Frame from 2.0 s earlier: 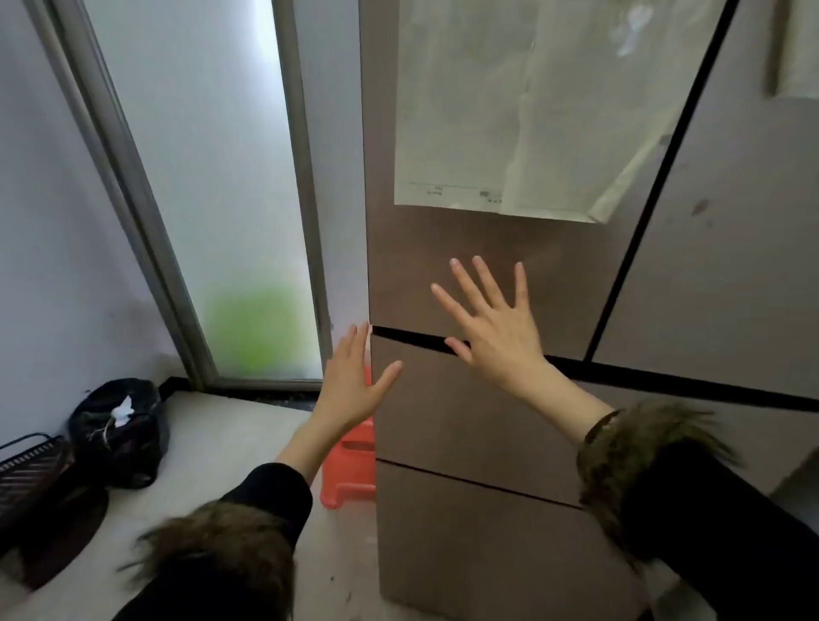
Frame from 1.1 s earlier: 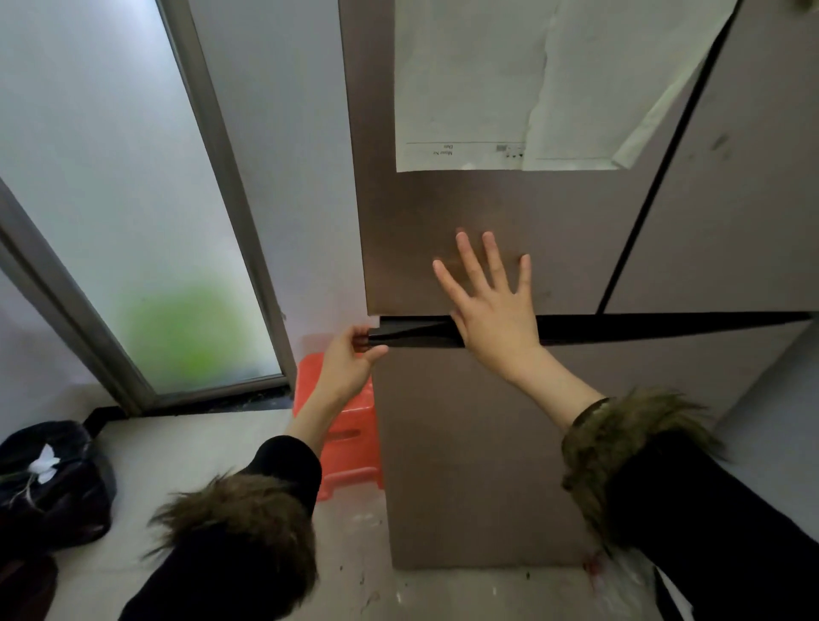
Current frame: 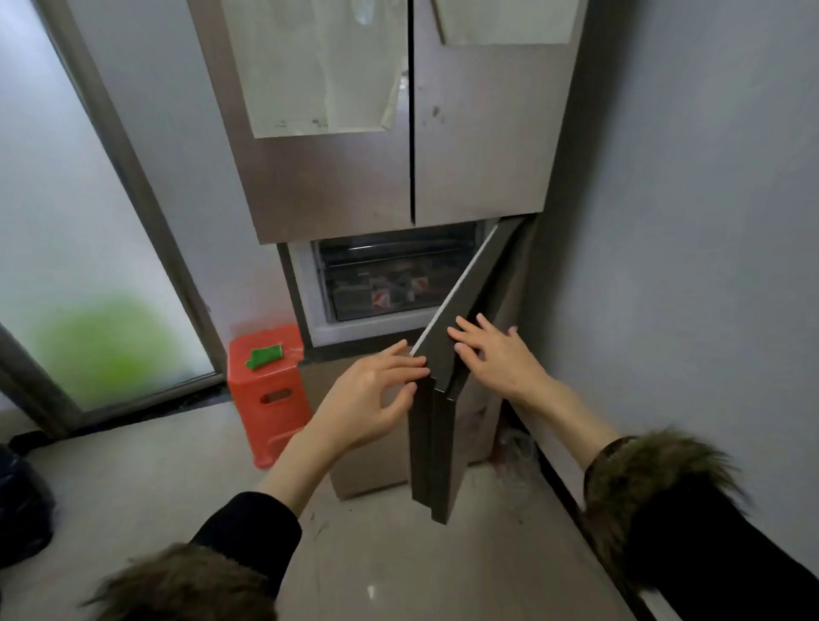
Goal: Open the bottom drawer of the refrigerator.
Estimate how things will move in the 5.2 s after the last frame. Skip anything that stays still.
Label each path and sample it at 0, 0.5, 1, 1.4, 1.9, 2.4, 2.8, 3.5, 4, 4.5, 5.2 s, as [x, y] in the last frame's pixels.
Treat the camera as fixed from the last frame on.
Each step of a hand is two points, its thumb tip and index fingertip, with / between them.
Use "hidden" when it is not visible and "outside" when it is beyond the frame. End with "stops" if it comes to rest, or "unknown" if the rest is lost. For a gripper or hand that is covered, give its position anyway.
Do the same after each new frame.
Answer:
brown refrigerator door with white lining: [471, 365] [579, 380] [635, 351] [643, 337] [614, 350] stops
clear plastic refrigerator drawer: [394, 287] [394, 287] [394, 287] [394, 287] [394, 287] [394, 287] [394, 287] [394, 287] [406, 291] [410, 295] [417, 302]
left hand: [415, 380]/[431, 362] [566, 408]/[585, 356] [695, 363]/[732, 322] [728, 353]/[760, 315] [591, 347]/[595, 305] [406, 326]/[391, 296] [387, 299]/[372, 287] [343, 276]/[355, 282] [350, 277]/[363, 273] [349, 285]/[366, 288] [347, 311]/[369, 321]
right hand: [455, 341]/[445, 322] [649, 372]/[635, 346] [802, 362]/[787, 341] [813, 354]/outside [652, 335]/[653, 299] [443, 313]/[442, 283] [423, 296]/[427, 277] [452, 261]/[436, 264] [449, 258]/[435, 263] [453, 266]/[441, 273] [472, 289]/[455, 301]

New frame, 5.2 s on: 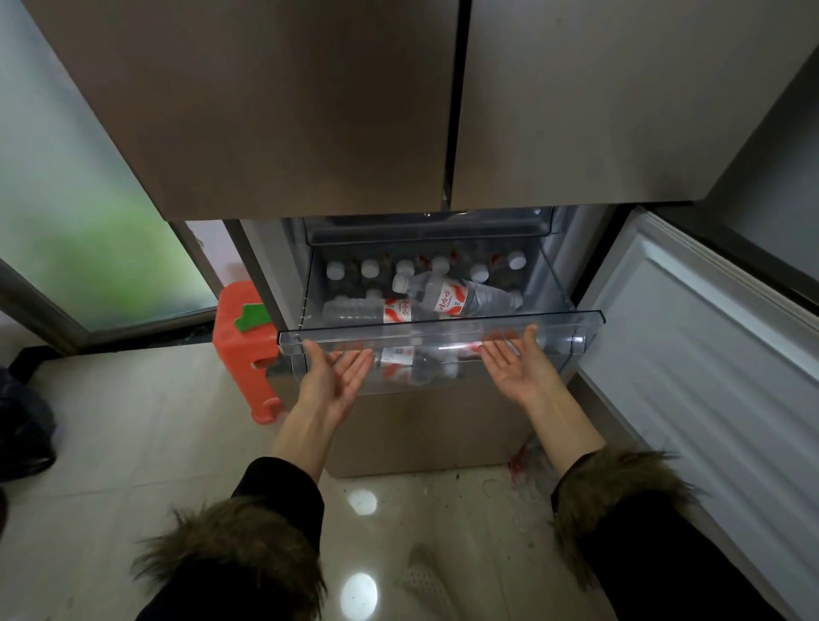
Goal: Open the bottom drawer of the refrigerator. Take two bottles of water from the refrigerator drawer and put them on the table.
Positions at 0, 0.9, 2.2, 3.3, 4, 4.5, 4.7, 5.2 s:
clear plastic refrigerator drawer: [435, 314] [434, 327] [452, 322] [452, 322] [452, 322] [452, 322] [452, 322] hidden
water bottle with red-white label: [377, 310] [377, 310] [377, 310] [397, 319] [382, 265] [187, 359] outside hidden
water bottle with red-white label: [458, 297] [458, 297] [449, 305] [468, 294] [465, 253] [364, 304] [197, 415] hidden
left hand: [313, 338]/[352, 347] [310, 351]/[352, 360] [375, 309]/[376, 302] [397, 339]/[397, 307] [396, 295]/[376, 244] [214, 345]/[185, 326] outside unknown
right hand: [527, 325]/[495, 332] [531, 337]/[502, 342] [449, 310]/[450, 284] [466, 318]/[469, 277] [445, 279]/[473, 228] [338, 294]/[355, 247] [135, 430]/[168, 364] unknown

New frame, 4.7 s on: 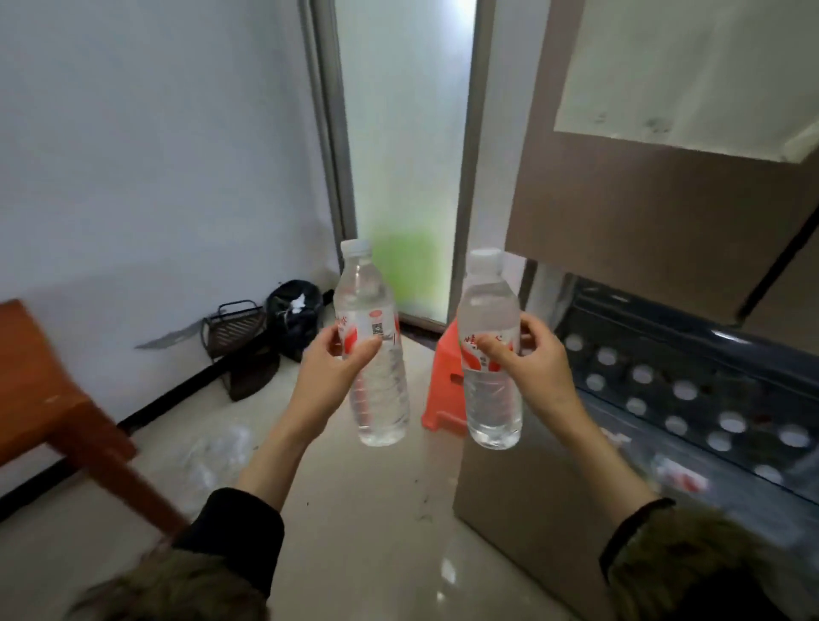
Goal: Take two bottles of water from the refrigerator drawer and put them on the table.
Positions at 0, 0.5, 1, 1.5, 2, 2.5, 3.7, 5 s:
water bottle with red-white label: [371, 346] outside outside outside outside outside hidden hidden
water bottle with red-white label: [490, 351] [22, 375] outside outside outside outside hidden hidden
left hand: [380, 338]/[370, 325] outside outside outside outside outside outside [580, 352]/[611, 333]
right hand: [475, 336]/[495, 317] outside/[35, 341] outside outside outside outside outside [637, 384]/[678, 358]

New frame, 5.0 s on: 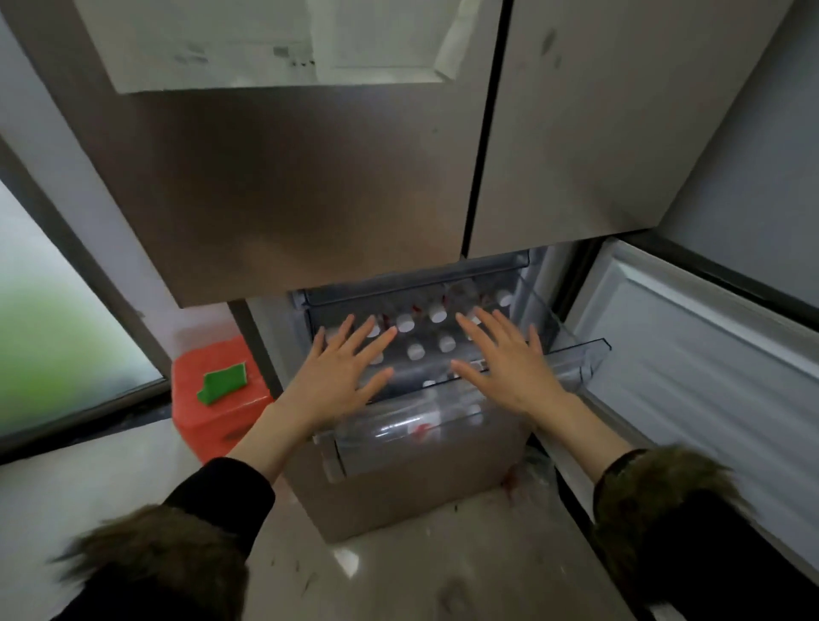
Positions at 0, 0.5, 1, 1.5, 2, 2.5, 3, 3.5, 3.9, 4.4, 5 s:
water bottle with red-white label: [412, 426] [412, 426] [405, 410] [408, 403] [410, 401] [408, 372] [424, 330] [328, 532] hidden hidden hidden
water bottle with red-white label: hidden [477, 371] [474, 376] [473, 364] [471, 354] [474, 324] [503, 297] [479, 431] hidden hidden hidden
left hand: [392, 371]/[395, 322] [408, 386]/[412, 362] [409, 416]/[419, 398] [407, 409]/[409, 390] [418, 410]/[412, 394] [410, 392]/[406, 353] [432, 362]/[411, 306] [382, 549]/[298, 500] unknown
right hand: [451, 360]/[458, 310] [468, 365]/[454, 352] [469, 380]/[462, 371] [475, 375]/[462, 359] [475, 371]/[465, 345] [478, 348]/[477, 315] [489, 331]/[494, 278] [443, 450]/[438, 347] unknown

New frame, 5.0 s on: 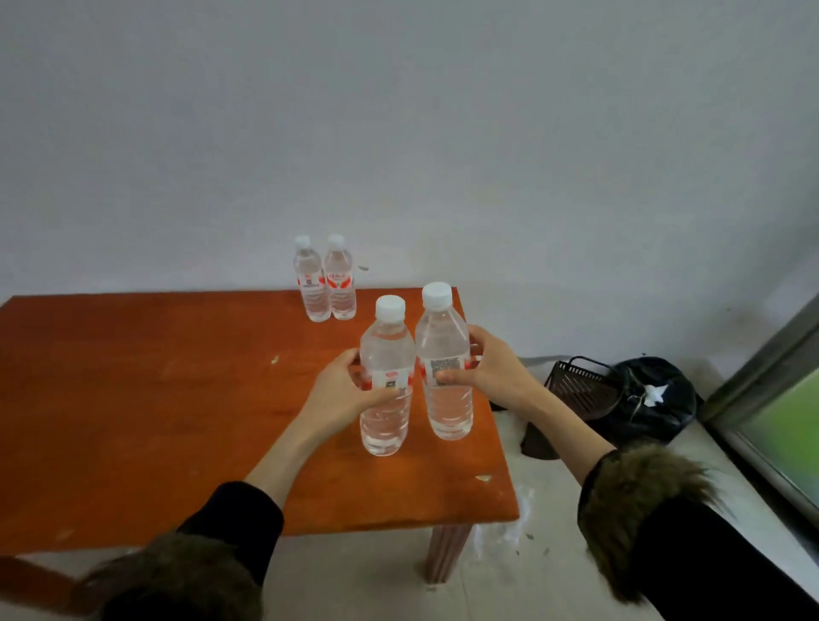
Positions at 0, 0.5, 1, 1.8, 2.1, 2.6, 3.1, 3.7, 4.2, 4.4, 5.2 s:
water bottle with red-white label: [386, 376] [373, 302] [385, 279] [381, 273] [378, 277] [378, 277] hidden hidden hidden hidden hidden
water bottle with red-white label: [444, 362] [414, 288] [410, 267] [406, 268] [404, 273] [404, 273] hidden hidden hidden hidden hidden
left hand: [405, 391]/[381, 349] [384, 308]/[373, 287] [392, 285]/[381, 269] [390, 281]/[375, 272] [409, 279]/[406, 269] [622, 321]/[649, 271] unknown
right hand: [432, 373]/[446, 329] [406, 296]/[419, 273] [407, 278]/[414, 261] [402, 283]/[421, 270] [436, 285]/[457, 264] [656, 353]/[730, 292] unknown

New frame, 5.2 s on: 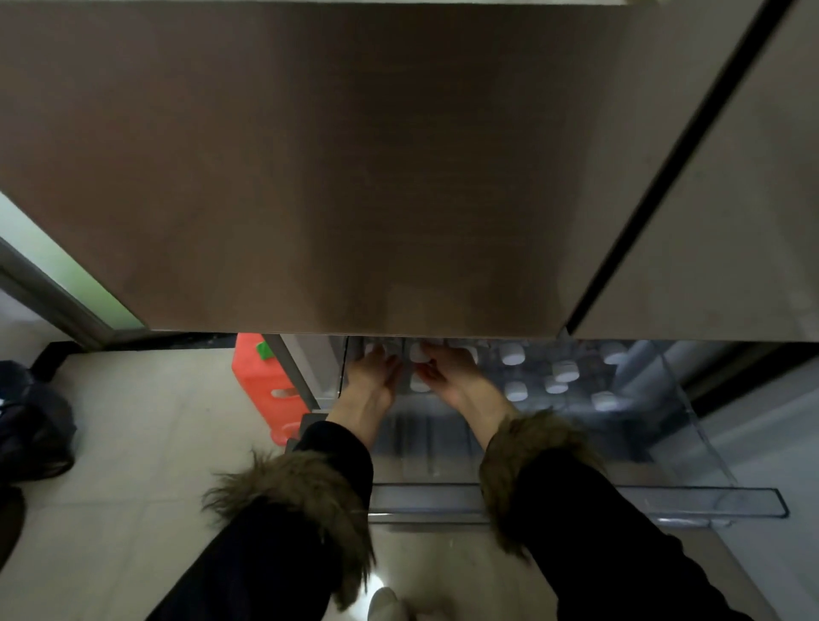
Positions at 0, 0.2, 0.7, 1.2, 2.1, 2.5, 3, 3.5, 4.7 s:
water bottle with red-white label: [376, 348] [378, 356] [379, 353] [360, 399] [388, 420] [396, 413] [379, 420] [187, 527] hidden
water bottle with red-white label: [421, 350] [424, 356] [434, 353] [469, 381] [462, 418] [463, 414] [457, 414] [427, 453] hidden
left hand: [380, 354]/[370, 340] [381, 369]/[389, 352] [388, 370]/[384, 375] [357, 396]/[328, 404] [394, 386]/[366, 351] [416, 423]/[389, 356] [403, 427]/[367, 363] [184, 503]/[47, 360] unknown
right hand: [419, 352]/[422, 350] [420, 361]/[423, 357] [428, 378]/[425, 382] [490, 384]/[488, 398] [451, 383]/[475, 371] [458, 435]/[459, 374] [429, 436]/[458, 363] [369, 507]/[451, 304] unknown

